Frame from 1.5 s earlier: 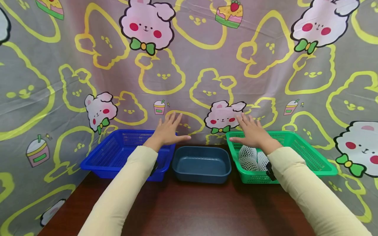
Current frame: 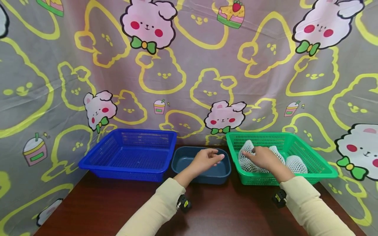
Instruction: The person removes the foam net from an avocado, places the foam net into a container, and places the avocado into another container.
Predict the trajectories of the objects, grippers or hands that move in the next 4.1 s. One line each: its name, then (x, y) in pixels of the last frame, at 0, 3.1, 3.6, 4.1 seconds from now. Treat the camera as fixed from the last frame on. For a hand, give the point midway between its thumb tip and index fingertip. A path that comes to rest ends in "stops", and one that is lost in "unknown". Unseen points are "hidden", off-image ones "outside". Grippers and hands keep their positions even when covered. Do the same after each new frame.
left hand: (221, 154) (239, 166) stops

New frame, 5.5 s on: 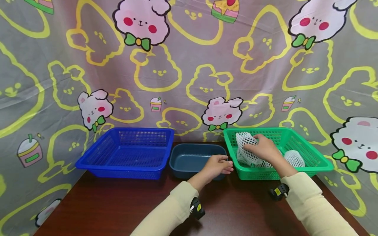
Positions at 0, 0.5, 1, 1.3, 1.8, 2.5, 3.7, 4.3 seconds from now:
dark green avocado: (250, 143) (247, 145) (238, 152) (231, 158) (220, 171) (208, 188) (202, 194) (205, 194)
white foam net: (247, 142) (244, 144) (235, 151) (227, 157) (216, 170) (205, 188) (199, 194) (202, 194)
left hand: (230, 160) (222, 162) (211, 165) (205, 170) (196, 177) (186, 185) (188, 191) (190, 194)
right hand: (249, 142) (246, 144) (237, 152) (229, 158) (218, 171) (205, 189) (200, 194) (206, 193)

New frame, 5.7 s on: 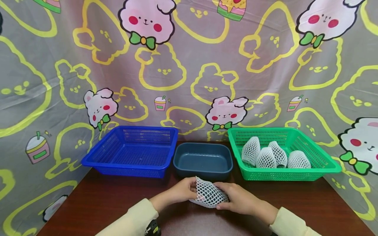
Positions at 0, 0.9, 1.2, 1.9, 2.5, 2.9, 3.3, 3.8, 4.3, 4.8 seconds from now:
dark green avocado: (209, 194) (207, 195) (205, 195) (198, 193) (198, 194) (197, 195) (196, 194) (192, 192) (189, 190) (185, 187)
white foam net: (209, 193) (209, 195) (208, 195) (209, 194) (210, 195) (209, 196) (210, 197) (214, 195) (219, 188) (221, 181)
right hand: (213, 196) (214, 199) (215, 200) (219, 198) (218, 197) (215, 200) (216, 201) (220, 198) (226, 191) (227, 185)

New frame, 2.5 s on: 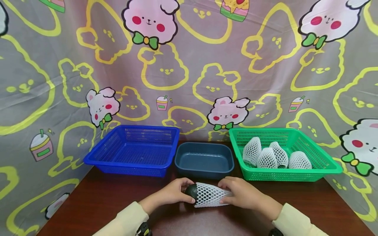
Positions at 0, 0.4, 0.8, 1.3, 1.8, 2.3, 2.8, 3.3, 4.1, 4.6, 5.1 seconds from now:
dark green avocado: (199, 193) (198, 194) (197, 193) (194, 191) (191, 190) (186, 186) (185, 187) stops
white foam net: (211, 195) (211, 196) (212, 196) (215, 194) (220, 188) (222, 180) (212, 165) (204, 150) (193, 149) (190, 153) (189, 155)
right hand: (219, 196) (216, 200) (217, 200) (221, 197) (227, 191) (228, 185) (218, 170) (206, 154) (194, 152) (192, 155) (189, 158)

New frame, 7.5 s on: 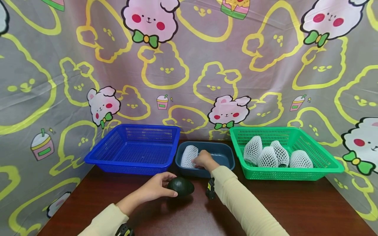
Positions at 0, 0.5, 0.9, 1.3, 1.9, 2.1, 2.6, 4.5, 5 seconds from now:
dark green avocado: (181, 187) (179, 184) (176, 176) (166, 160) (150, 146) (143, 146) (129, 145) hidden hidden
left hand: (177, 186) (175, 184) (171, 175) (161, 160) (146, 146) (139, 146) (125, 147) unknown
right hand: (194, 162) (198, 158) (195, 156) (187, 153) (173, 158) (170, 160) stops

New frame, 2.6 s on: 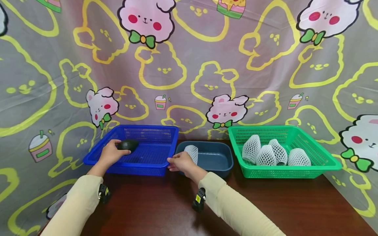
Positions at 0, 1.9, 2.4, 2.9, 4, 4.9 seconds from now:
dark green avocado: (128, 146) hidden hidden (121, 156) hidden (116, 157)
right hand: (167, 161) (168, 159) (168, 160) (169, 159) (200, 151) (236, 141)

